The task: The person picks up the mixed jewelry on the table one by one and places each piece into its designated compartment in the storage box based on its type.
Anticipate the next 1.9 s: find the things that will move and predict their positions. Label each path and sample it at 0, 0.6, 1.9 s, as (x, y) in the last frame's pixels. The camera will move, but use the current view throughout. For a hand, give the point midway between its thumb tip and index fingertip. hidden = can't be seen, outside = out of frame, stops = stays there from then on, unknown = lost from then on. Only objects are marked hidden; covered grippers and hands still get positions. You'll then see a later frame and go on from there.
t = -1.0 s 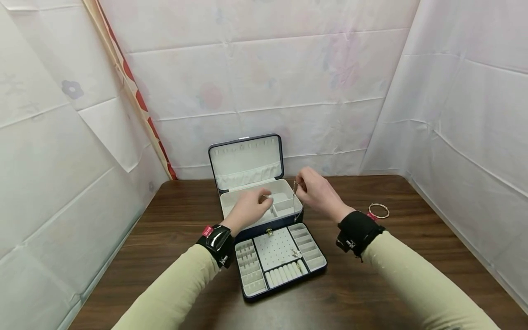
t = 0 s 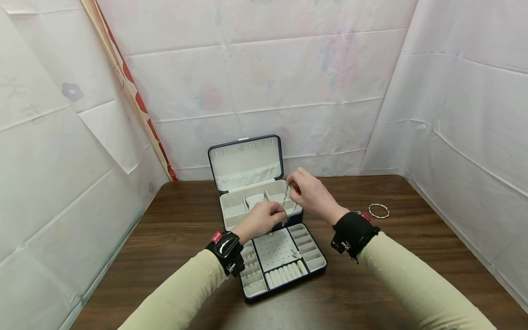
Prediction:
thin silver chain necklace: (286, 200) (283, 198) (272, 202)
left hand: (279, 219) (271, 219) (256, 201)
right hand: (285, 187) (284, 187) (275, 200)

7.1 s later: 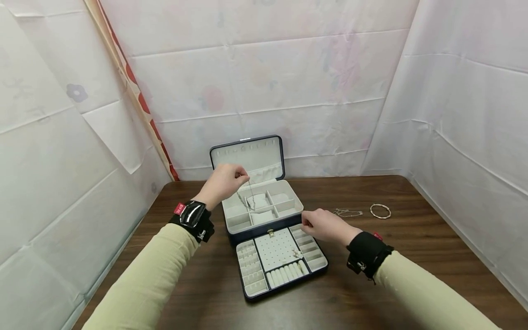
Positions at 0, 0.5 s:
thin silver chain necklace: (250, 197) (239, 186)

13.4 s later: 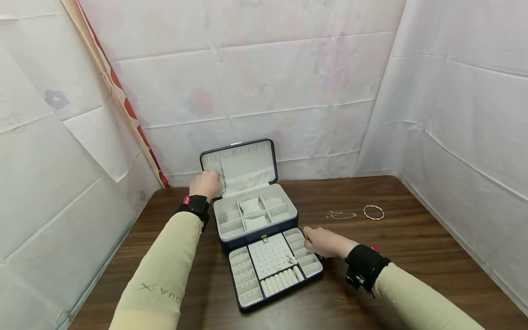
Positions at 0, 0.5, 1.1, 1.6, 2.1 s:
left hand: (207, 183) (208, 191) (207, 190) (206, 181) (206, 172)

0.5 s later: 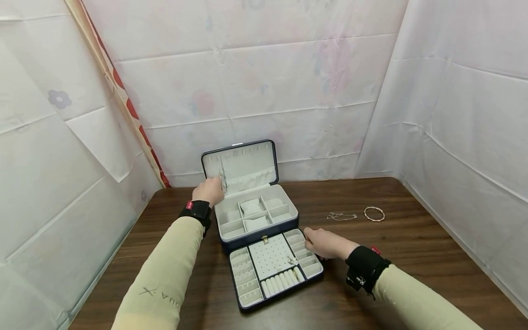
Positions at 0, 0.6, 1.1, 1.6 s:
left hand: (210, 192) (208, 190) (207, 181) (208, 173)

